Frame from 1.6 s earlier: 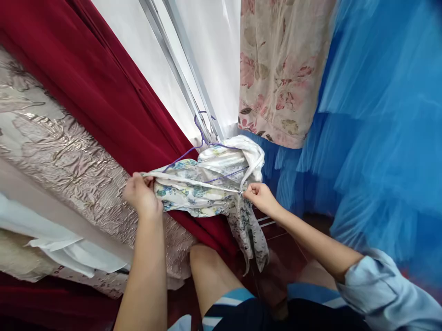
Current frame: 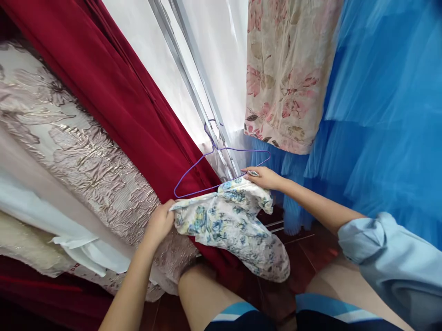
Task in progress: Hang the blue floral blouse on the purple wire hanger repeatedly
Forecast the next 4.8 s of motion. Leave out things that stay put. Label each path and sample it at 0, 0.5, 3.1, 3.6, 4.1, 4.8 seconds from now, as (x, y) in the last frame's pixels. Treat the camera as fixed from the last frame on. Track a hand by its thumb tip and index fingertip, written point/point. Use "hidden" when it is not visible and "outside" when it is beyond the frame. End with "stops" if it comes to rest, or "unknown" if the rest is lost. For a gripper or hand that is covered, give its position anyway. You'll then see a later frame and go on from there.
blue floral blouse: (231, 223) (224, 223) (229, 230) (226, 229) (241, 224) (244, 204)
purple wire hanger: (220, 165) (220, 165) hidden hidden (228, 154) (228, 154)
left hand: (173, 210)/(179, 210) (187, 170)/(188, 171) unknown
right hand: (246, 177)/(243, 174) (248, 184)/(250, 190) (260, 244)/(253, 241) (259, 243)/(255, 247) (251, 243)/(253, 249) (261, 238)/(265, 250)

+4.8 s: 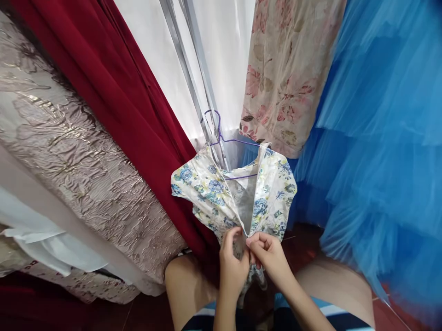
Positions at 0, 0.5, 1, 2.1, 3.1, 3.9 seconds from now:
blue floral blouse: (233, 204) (231, 206) (234, 197) (227, 188) (269, 234) (232, 228)
left hand: (244, 244)/(241, 234) (248, 242)/(248, 249) (257, 236)/(258, 235) (182, 142)/(185, 151) (246, 203)/(254, 199) (180, 194)/(178, 196)
right hand: (247, 239)/(251, 251) (234, 195)/(238, 210) (227, 150)/(228, 159) (236, 180)/(241, 186) (244, 205)/(241, 207) (250, 171)/(255, 174)

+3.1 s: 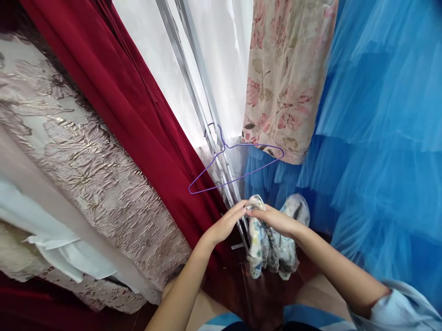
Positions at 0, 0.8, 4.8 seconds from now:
blue floral blouse: (273, 241) (236, 235) (222, 222)
left hand: (248, 210)/(257, 205) (185, 201)/(184, 202) unknown
right hand: (247, 212)/(244, 214) (252, 177)/(258, 180) (251, 250)/(251, 252)

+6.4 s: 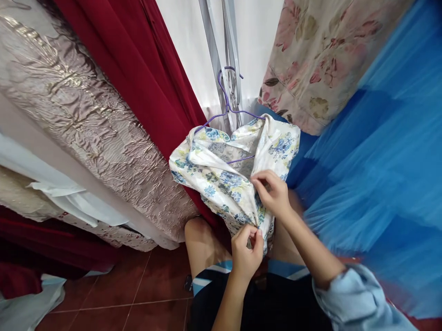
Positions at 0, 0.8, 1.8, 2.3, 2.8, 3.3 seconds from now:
blue floral blouse: (236, 179) (233, 170) (226, 167) (258, 195) (267, 223) (246, 226)
left hand: (258, 234)/(259, 243) (231, 182)/(229, 166) (151, 138)/(156, 144) unknown
right hand: (256, 181)/(253, 182) (246, 150)/(243, 151) (254, 188)/(249, 188) (247, 213)/(244, 207) unknown

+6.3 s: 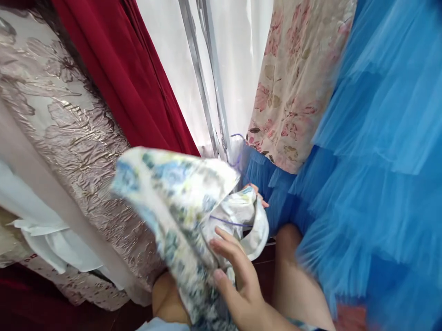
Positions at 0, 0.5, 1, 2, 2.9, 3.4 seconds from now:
blue floral blouse: (193, 221) (217, 227) (231, 223) (231, 209) (235, 214) (223, 194)
right hand: (217, 275)/(215, 245) (261, 260)/(253, 261) (244, 259)/(239, 252) (235, 238)/(242, 247) (231, 172)/(237, 181) (240, 204)/(246, 210)

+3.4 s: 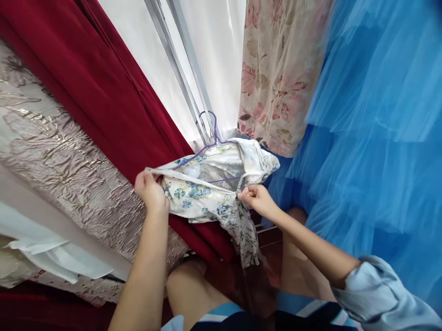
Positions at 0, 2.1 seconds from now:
blue floral blouse: (218, 188) (259, 224)

